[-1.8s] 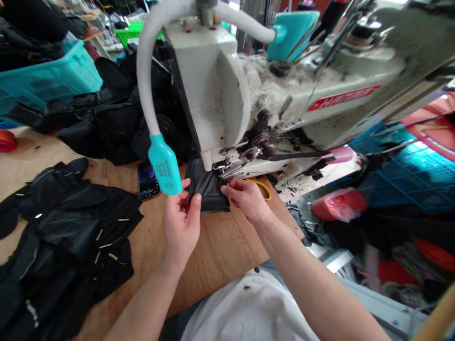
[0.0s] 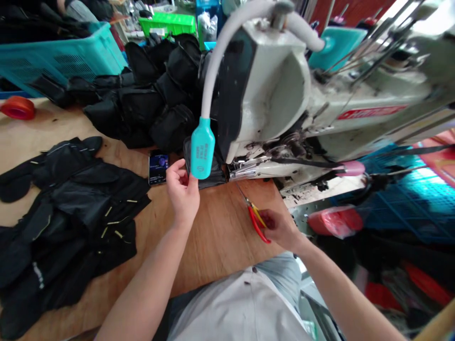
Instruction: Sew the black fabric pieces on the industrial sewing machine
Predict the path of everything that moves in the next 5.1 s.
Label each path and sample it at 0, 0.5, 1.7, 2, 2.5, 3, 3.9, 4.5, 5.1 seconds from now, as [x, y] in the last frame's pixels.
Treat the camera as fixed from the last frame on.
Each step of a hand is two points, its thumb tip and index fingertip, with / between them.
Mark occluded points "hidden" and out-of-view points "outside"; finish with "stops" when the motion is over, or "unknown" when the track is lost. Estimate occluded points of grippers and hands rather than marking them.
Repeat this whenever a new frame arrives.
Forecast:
black fabric pouch: [209, 170] [194, 189] hidden hidden hidden hidden hidden hidden hidden
red and yellow handled scissors: [254, 214] [242, 206] [262, 194] stops
black fabric piece with zipper and strap: [71, 210] [71, 210] [71, 210] [81, 212] outside [63, 288] [181, 245] [221, 226] [226, 228]
left hand: [197, 168]/[185, 165] [189, 177]/[187, 168] [21, 203]/[25, 196] [55, 188]/[44, 188] outside outside/[56, 284] [145, 245]/[162, 228] [196, 206]/[190, 207] [223, 226]/[216, 209]
right hand: [256, 228]/[254, 220] [237, 207]/[240, 213] [239, 215]/[239, 208] [232, 224]/[231, 218] [172, 237]/[168, 231] outside/[51, 237] [176, 264]/[173, 259] [259, 231]/[253, 218] [224, 228]/[221, 230]

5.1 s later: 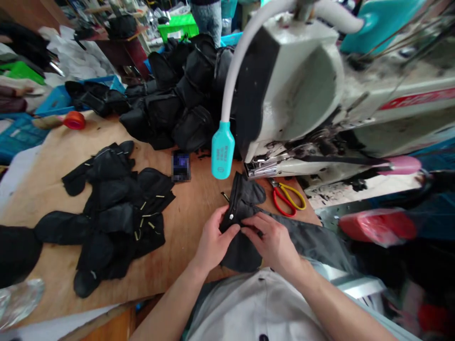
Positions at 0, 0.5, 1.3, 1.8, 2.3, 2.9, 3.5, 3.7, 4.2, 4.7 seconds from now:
black fabric piece with zipper and strap: [245, 225] [243, 234] [244, 260] [243, 239] [237, 216] [243, 200] [244, 191] [241, 190] [272, 221] [268, 218]
left hand: [242, 224]/[234, 207] [240, 222]/[245, 222] [237, 246]/[238, 229] [236, 213]/[235, 212] [237, 189]/[233, 189] [242, 173]/[239, 162] [249, 164]/[238, 156] [249, 159]/[239, 154] [249, 199]/[253, 178] [243, 186]/[253, 179]
right hand: [243, 226]/[240, 228] [247, 228]/[246, 232] [238, 231]/[240, 231] [242, 213]/[243, 222] [237, 191]/[240, 201] [246, 180]/[245, 186] [252, 172]/[252, 181] [252, 171]/[251, 180] [249, 181]/[253, 184] [256, 192]/[256, 188]

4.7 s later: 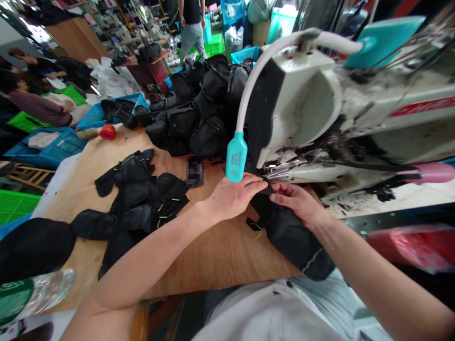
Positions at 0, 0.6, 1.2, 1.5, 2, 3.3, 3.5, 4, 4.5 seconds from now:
black fabric piece with zipper and strap: [283, 225] [280, 222] [272, 213] [273, 211] [276, 215] [271, 216] [273, 214] [273, 214] [266, 221]
left hand: [257, 191]/[267, 185] [254, 195]/[268, 193] [259, 182]/[265, 179] [262, 181]/[264, 181] [263, 180]/[262, 185] [258, 188]/[263, 181] [259, 189]/[264, 180] [262, 189]/[266, 182] [264, 192]/[267, 186]
right hand: [270, 197]/[270, 194] [272, 199]/[271, 197] [265, 188]/[267, 187] [264, 189]/[267, 188] [265, 188]/[265, 188] [264, 185]/[265, 188] [265, 185]/[265, 188] [266, 183]/[266, 187] [263, 190]/[265, 192]

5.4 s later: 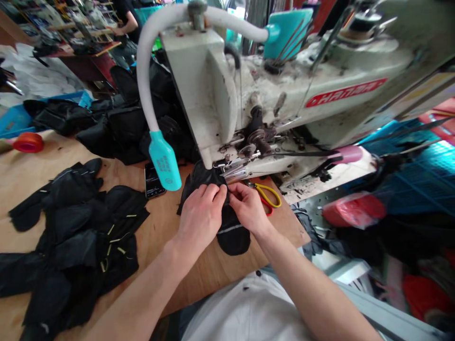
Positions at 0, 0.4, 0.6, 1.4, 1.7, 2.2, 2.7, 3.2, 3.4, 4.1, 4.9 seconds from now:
black fabric piece with zipper and strap: [226, 216] [225, 200] [225, 196] [225, 197] [224, 200] [222, 200] [222, 201] [223, 200] [223, 198] [219, 198] [219, 195]
left hand: [217, 197]/[224, 185] [212, 200]/[222, 183] [211, 202]/[225, 193] [217, 200]/[228, 197] [216, 191]/[225, 188] [213, 189]/[222, 184] [214, 189]/[222, 183] [214, 186]/[223, 184] [214, 184]/[222, 181] stops
right hand: [226, 194]/[224, 195] [222, 195]/[222, 195] [226, 202]/[224, 200] [225, 202]/[226, 200] [221, 193]/[223, 191] [219, 190]/[220, 187] [220, 190]/[221, 189] [221, 190]/[222, 189] [220, 187]/[221, 186] [218, 186]/[221, 187] [217, 183]/[221, 186]

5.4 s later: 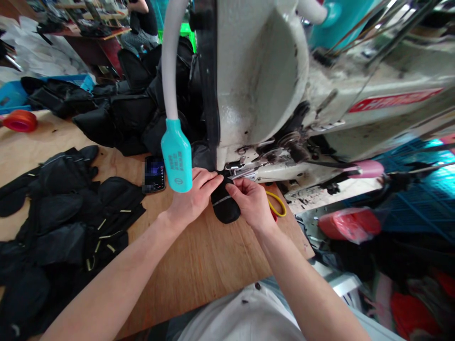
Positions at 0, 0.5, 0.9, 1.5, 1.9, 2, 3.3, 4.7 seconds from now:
black fabric piece with zipper and strap: [223, 196] [222, 196] [221, 190] [207, 185] [194, 191] [192, 191] [203, 178] [206, 180]
left hand: [215, 182]/[224, 179] [211, 182]/[221, 177] [203, 191]/[218, 182] [227, 199]/[230, 193] [230, 192]/[231, 188] [229, 199]/[230, 185] [226, 198]/[231, 185] [221, 203]/[232, 186]
right hand: [226, 185]/[229, 190] [225, 184]/[230, 190] [225, 188]/[227, 192] [227, 193]/[229, 195] [224, 193]/[227, 188] [223, 194]/[227, 188] [230, 193]/[229, 194] [232, 195]/[230, 193]

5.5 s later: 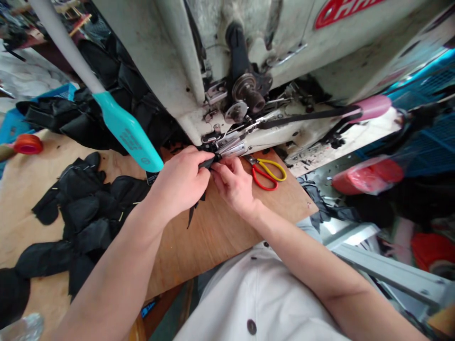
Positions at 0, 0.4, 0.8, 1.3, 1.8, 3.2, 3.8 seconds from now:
black fabric piece with zipper and strap: [206, 159] [202, 156] [189, 162] [192, 160] [194, 165] [180, 178] [207, 169]
left hand: [201, 166]/[214, 155] [205, 173]/[213, 159] [214, 175]/[219, 158] [214, 175]/[219, 164] [215, 177]/[218, 156] [218, 169]/[217, 167] [203, 166]/[209, 149]
right hand: [215, 172]/[212, 167] [214, 168]/[217, 170] [216, 168]/[219, 168] [214, 169]/[216, 170] [218, 162]/[219, 165] [213, 176]/[218, 164] [214, 196]/[208, 185]

